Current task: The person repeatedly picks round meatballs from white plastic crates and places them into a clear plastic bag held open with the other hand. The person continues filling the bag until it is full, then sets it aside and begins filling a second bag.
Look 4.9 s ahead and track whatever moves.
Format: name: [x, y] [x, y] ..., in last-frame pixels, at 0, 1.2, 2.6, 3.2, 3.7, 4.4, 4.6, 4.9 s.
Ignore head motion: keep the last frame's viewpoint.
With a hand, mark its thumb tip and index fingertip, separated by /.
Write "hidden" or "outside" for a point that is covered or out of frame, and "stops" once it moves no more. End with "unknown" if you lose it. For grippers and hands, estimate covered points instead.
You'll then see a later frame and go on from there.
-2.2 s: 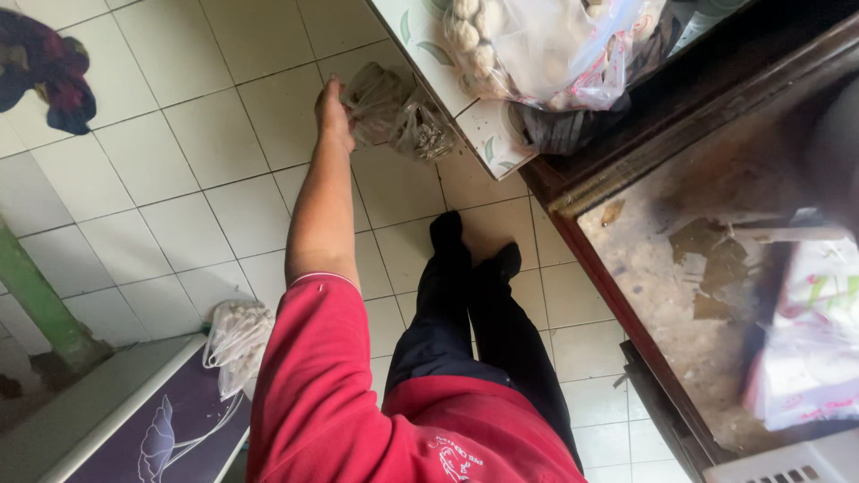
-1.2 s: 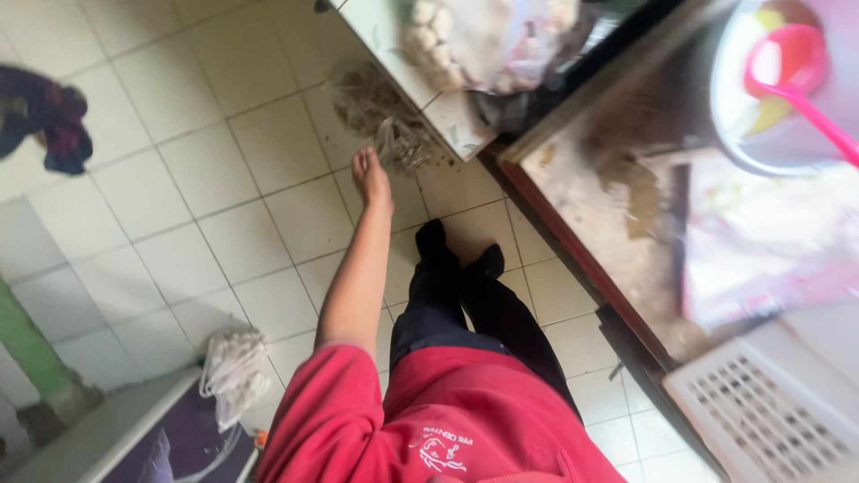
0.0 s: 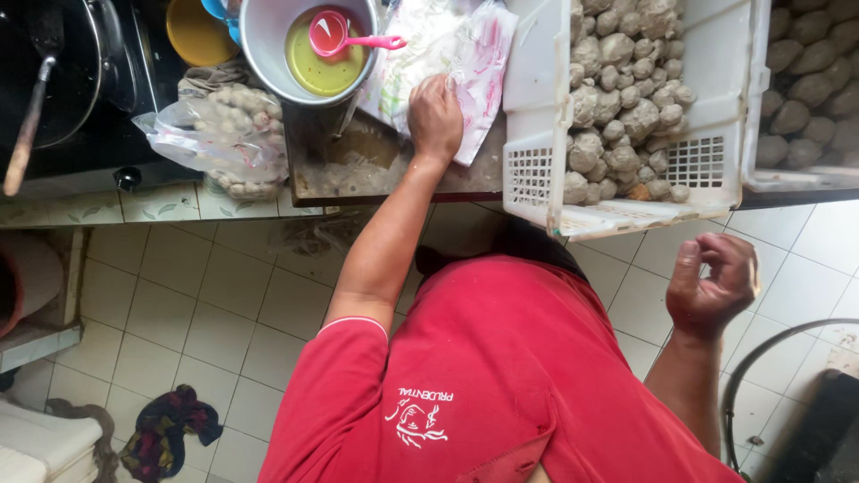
clear plastic bag with pink print: [443, 67] [801, 264] [651, 335] [621, 335] [570, 307] [539, 322] [553, 312] [557, 312]
large round meatball: hidden hidden hidden hidden hidden hidden [680, 30] [730, 35]
left hand: [455, 81]/[455, 78] [633, 320]/[677, 250] [629, 338]/[623, 327] [544, 357]/[504, 348] [518, 342]/[508, 339] [515, 350]/[482, 330] [527, 340]/[490, 317] [539, 334]/[501, 309]
right hand: [693, 244]/[703, 242] outside/[838, 219] [634, 324]/[621, 313] [620, 275]/[616, 277] [685, 77]/[689, 61] [653, 50]/outside [656, 51]/[657, 9] [700, 40]/[678, 16]

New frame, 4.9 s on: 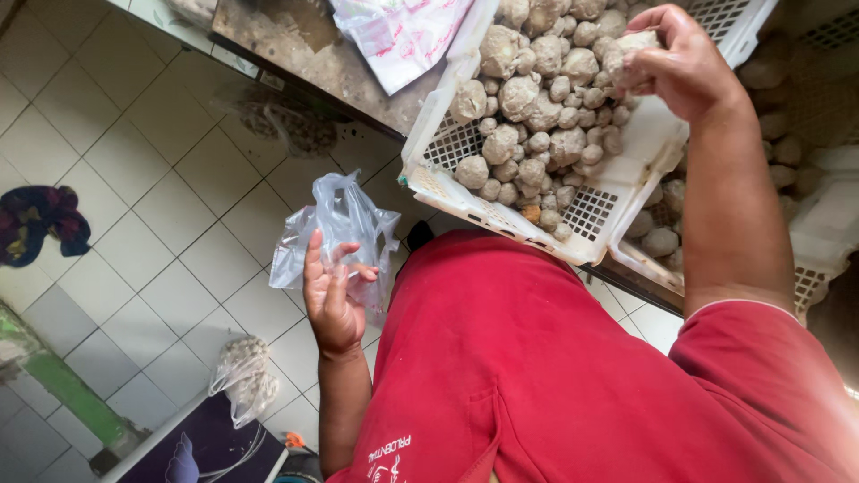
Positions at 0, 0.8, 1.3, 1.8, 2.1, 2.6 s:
clear plastic bag with pink print: [337, 241] [350, 228] [347, 237] [345, 242] [349, 247] [330, 265]
large round meatball: [628, 59] [451, 158] stops
left hand: [343, 268]/[322, 230] [362, 266]/[342, 221] [358, 271]/[337, 229] [358, 272]/[338, 231] [352, 276]/[335, 236] [342, 283]/[331, 246]
right hand: [623, 64]/[621, 32] [573, 68]/[586, 43] [601, 46]/[625, 24] [595, 47]/[625, 12] [590, 44]/[627, 2] [580, 38]/[619, 4]

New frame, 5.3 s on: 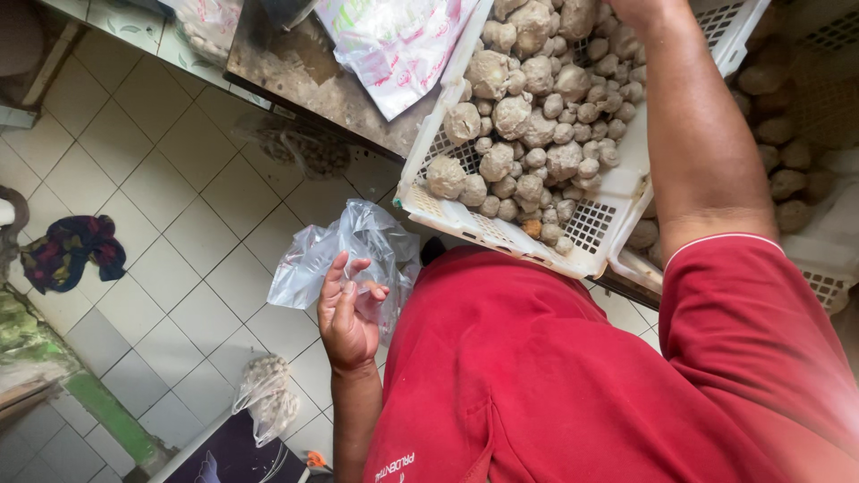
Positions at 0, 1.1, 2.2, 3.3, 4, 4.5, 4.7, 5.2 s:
large round meatball: hidden [593, 2] outside hidden hidden hidden hidden hidden
large round meatball: hidden hidden hidden [573, 78] [567, 78] [568, 81] [567, 78] [585, 62]
right hand: outside [606, 4]/outside outside [570, 118]/[574, 53] [566, 114]/[569, 57] [568, 116]/[574, 63] [561, 105]/[570, 48] [579, 83]/[586, 38]

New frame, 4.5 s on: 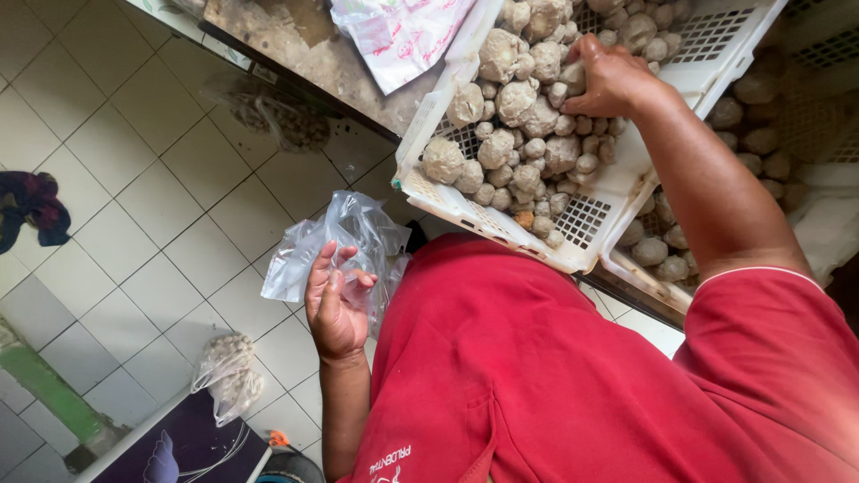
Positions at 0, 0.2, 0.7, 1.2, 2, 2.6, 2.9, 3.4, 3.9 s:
clear plastic bag with pink print: [338, 251] [342, 247] [334, 249] [325, 251] [325, 250] [305, 249] [286, 224] [332, 247] [318, 265]
large round meatball: [574, 75] [575, 72] [598, 57] [471, 116] [449, 128] stops
right hand: [570, 112]/[581, 58] [564, 100]/[579, 41] [586, 78]/[597, 32] [474, 141]/[470, 95] [507, 142]/[504, 114] [675, 90]/[690, 74] [638, 67]/[640, 47] [609, 74]/[635, 7] [603, 65]/[628, 1]

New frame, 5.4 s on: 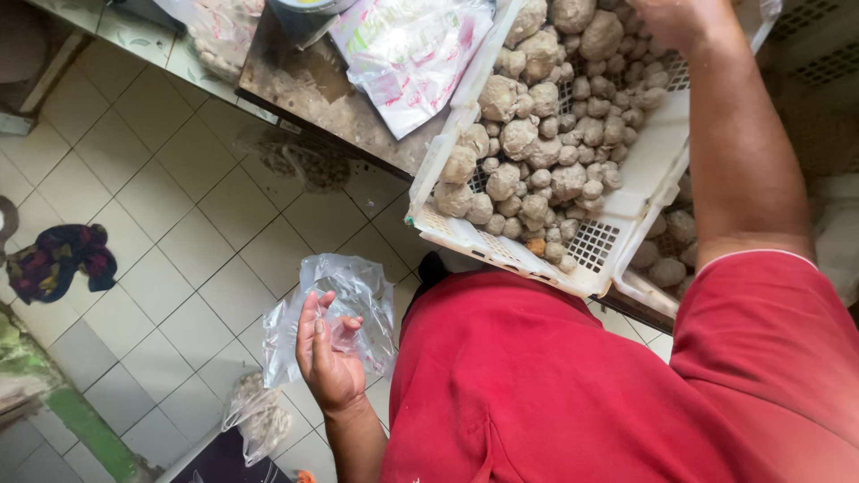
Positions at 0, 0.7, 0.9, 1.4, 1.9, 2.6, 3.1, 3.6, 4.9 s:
clear plastic bag with pink print: [331, 314] [357, 275] [357, 278] [372, 297] [342, 283] [314, 310] [356, 196] [396, 190] [344, 261]
handful of small meatballs: hidden hidden hidden hidden hidden [583, 165] [644, 127] [647, 154] [561, 186]
left hand: [320, 321]/[315, 291] [347, 297]/[343, 263] [346, 302]/[340, 269] [355, 309]/[351, 277] [342, 307]/[341, 267] [345, 335]/[351, 286] [525, 233]/[537, 155] [502, 263]/[511, 184] [388, 302]/[390, 257]

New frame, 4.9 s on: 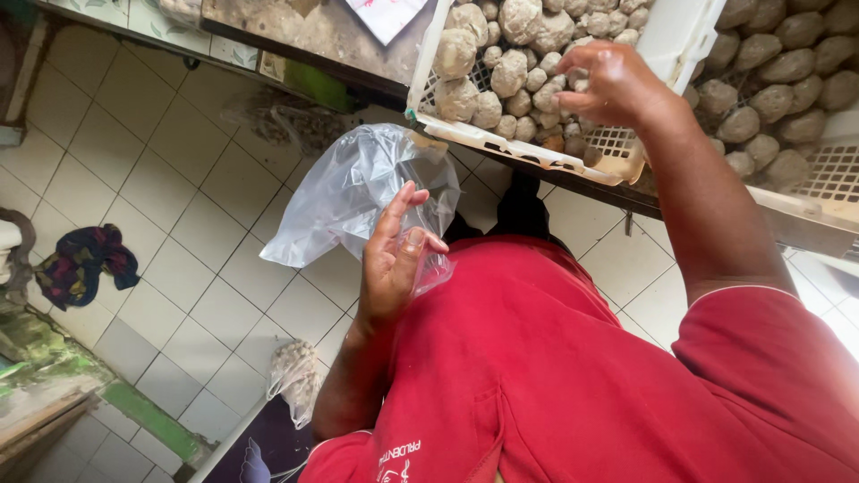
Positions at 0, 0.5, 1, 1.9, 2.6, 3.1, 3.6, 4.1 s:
clear plastic bag with pink print: [362, 199] [371, 205] [362, 214] [437, 238] [736, 160] [765, 133] [600, 134] [574, 148]
left hand: [418, 233]/[409, 186] [413, 239]/[410, 195] [426, 251]/[418, 204] outside/[410, 471] [673, 131]/[728, 62] [628, 221]/[671, 188] [543, 139]/[560, 57] [511, 174]/[521, 109]
right hand: [556, 102]/[566, 77] [529, 106]/[530, 91] [591, 82]/[560, 61] [509, 183]/[505, 175] [723, 129]/[719, 112] [691, 130]/[697, 102] [569, 174]/[553, 138] outside

